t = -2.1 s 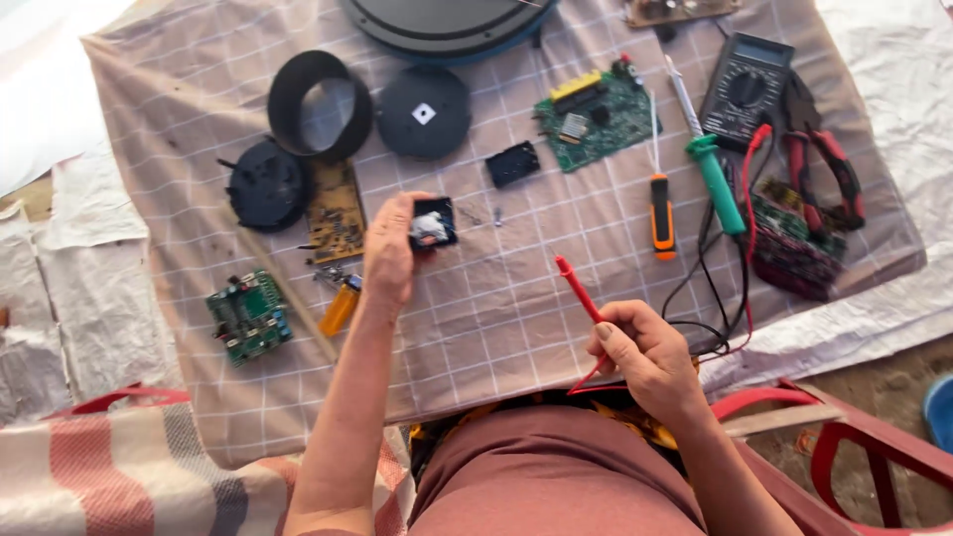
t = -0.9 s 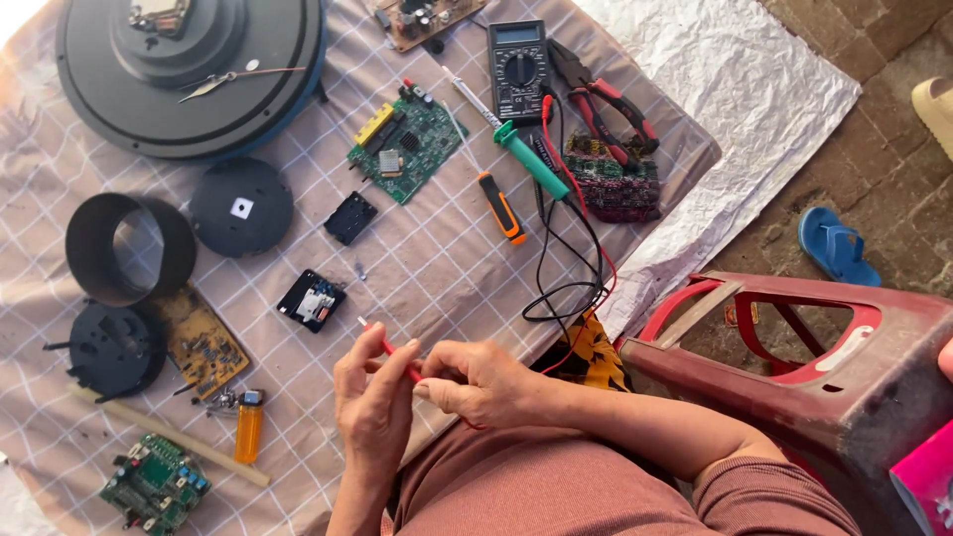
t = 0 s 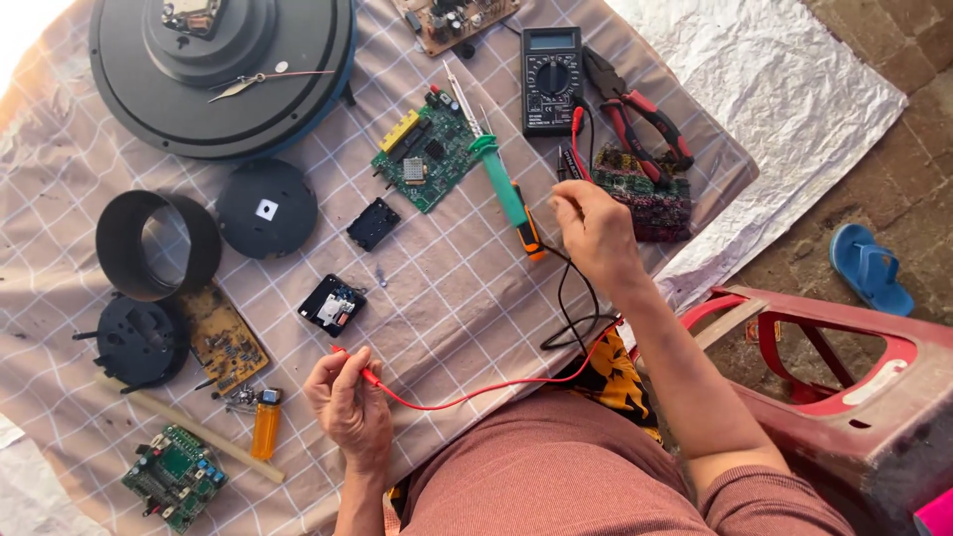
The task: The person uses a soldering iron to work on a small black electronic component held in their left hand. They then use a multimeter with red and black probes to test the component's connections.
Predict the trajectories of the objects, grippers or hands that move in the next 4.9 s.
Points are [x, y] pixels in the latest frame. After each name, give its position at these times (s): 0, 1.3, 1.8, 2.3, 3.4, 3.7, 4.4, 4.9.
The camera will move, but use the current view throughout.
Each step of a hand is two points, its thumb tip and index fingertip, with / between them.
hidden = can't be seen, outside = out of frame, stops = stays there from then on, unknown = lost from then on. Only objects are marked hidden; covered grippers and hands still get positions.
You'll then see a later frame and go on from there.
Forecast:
red multimeter probe: [362, 371] [386, 401] [369, 382] [370, 379] [369, 379] [367, 384] [368, 380] [361, 386]
black multimeter probe: hidden [404, 359] [383, 346] [401, 315] stops
left hand: [371, 364]/[363, 353] [397, 394]/[385, 378] [382, 376]/[377, 365] [382, 367]/[379, 358] [380, 367]/[375, 355] [380, 371]/[373, 358] [381, 367]/[376, 355] [378, 376]/[362, 375]
right hand: [559, 201]/[557, 190] [418, 408]/[402, 405] [404, 344]/[405, 338] [546, 76]/[563, 76] [562, 66]/[563, 85] [557, 71]/[573, 76] [568, 71]/[581, 72] [568, 63]/[593, 54]

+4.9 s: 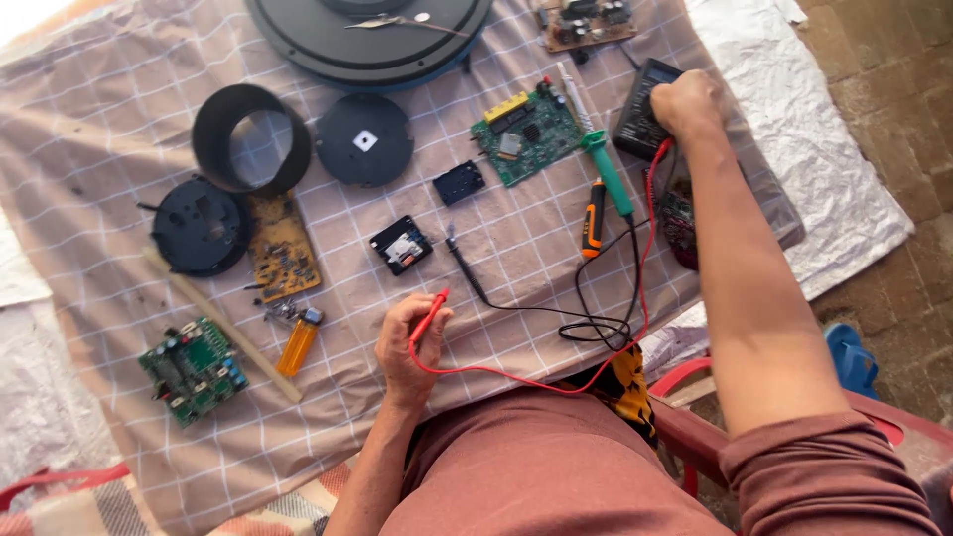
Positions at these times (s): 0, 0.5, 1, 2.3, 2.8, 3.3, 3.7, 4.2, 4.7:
red multimeter probe: [427, 317] [410, 317] [380, 283] [368, 272] [361, 280] [367, 277] stops
black multimeter probe: [466, 270] [466, 270] [490, 258] [495, 227] [479, 225] [472, 228] stops
left hand: [445, 313]/[431, 307] [424, 306]/[418, 289] [393, 277]/[383, 260] [374, 271]/[364, 261] [367, 275]/[360, 267] [376, 272]/[369, 265] stops
right hand: [668, 94]/[689, 94] [486, 270]/[454, 264] [498, 270]/[469, 271] [517, 211]/[501, 218] [492, 206]/[477, 217] [480, 214]/[469, 222] [476, 216]/[466, 222] stops

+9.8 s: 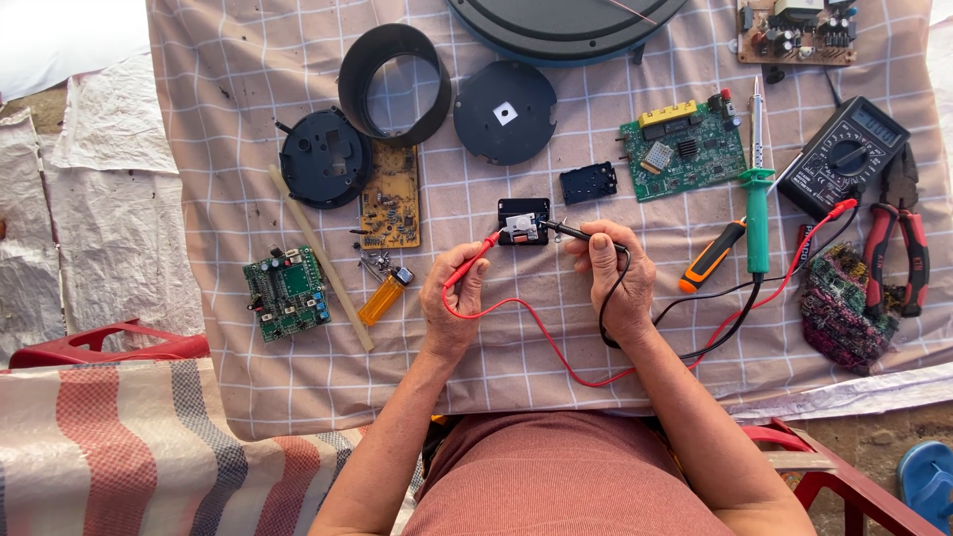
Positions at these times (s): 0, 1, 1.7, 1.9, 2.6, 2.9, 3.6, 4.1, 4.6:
right hand: [597, 234]/[583, 231] [598, 232]/[584, 231] [629, 231]/[599, 232] [617, 234]/[592, 239] [603, 234]/[584, 238] stops

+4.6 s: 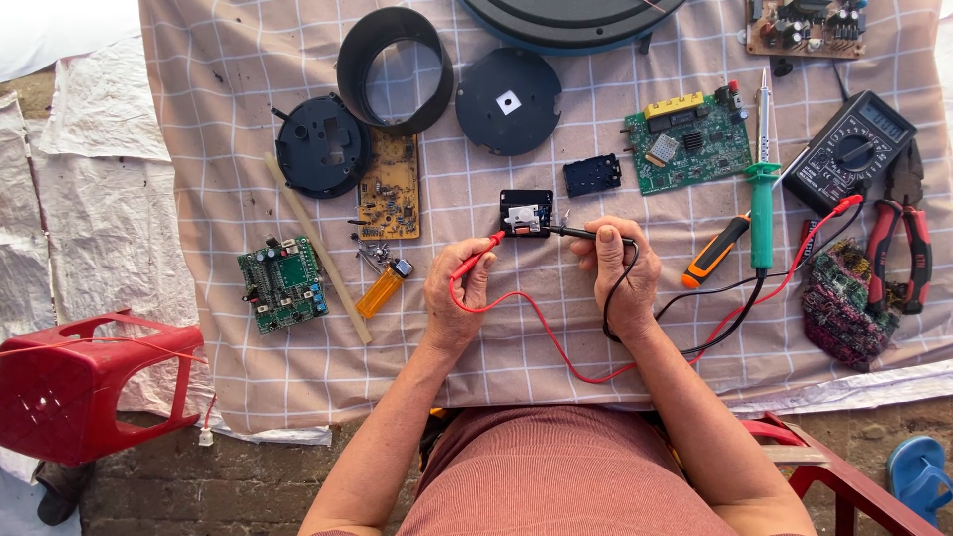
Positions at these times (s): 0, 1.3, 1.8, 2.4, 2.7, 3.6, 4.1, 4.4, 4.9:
right hand: [605, 226]/[588, 232] [626, 224]/[600, 228] [610, 226]/[591, 225] [608, 227]/[592, 226] [607, 228]/[595, 226] [609, 229]/[598, 228] [606, 227]/[592, 228] [609, 226]/[593, 228] [607, 246]/[593, 246]

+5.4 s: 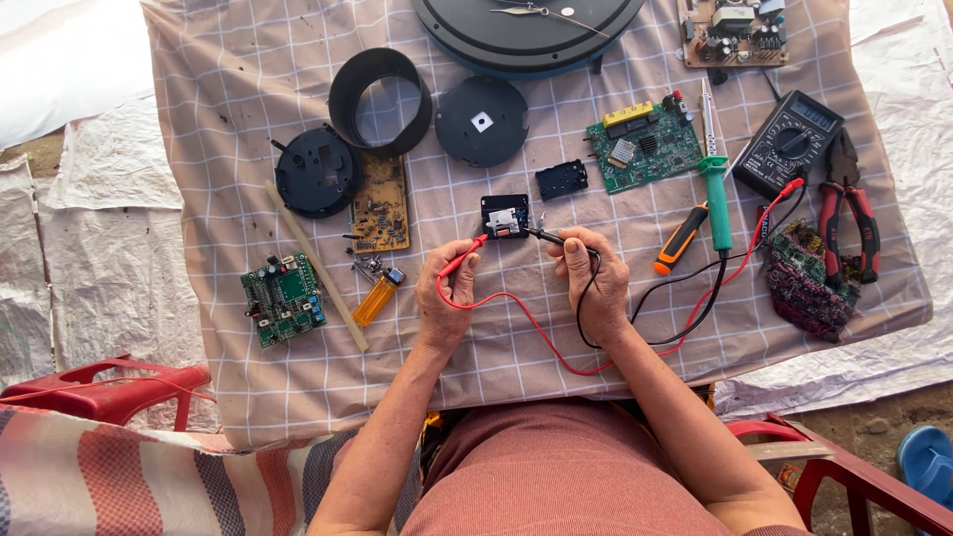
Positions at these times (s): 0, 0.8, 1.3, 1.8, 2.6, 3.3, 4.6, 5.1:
red multimeter probe: [463, 255] [465, 256] [466, 256] [467, 257] [478, 258] [545, 264] [702, 239] [702, 239]
black multimeter probe: [558, 241] [560, 240] [562, 241] [564, 243] [709, 229] [745, 214] stops
left hand: [472, 254]/[470, 246] [474, 254]/[473, 246] [474, 254]/[473, 246] [476, 255]/[474, 248] [472, 254]/[468, 243] [505, 260]/[501, 247] [613, 292]/[612, 265] [602, 330]/[612, 303]
right hand: [570, 239]/[559, 236] [570, 240]/[560, 237] [568, 240]/[558, 238] [570, 238]/[560, 237] [637, 248]/[632, 230] [643, 286]/[633, 275] [644, 282]/[639, 274] [722, 244]/[759, 229]

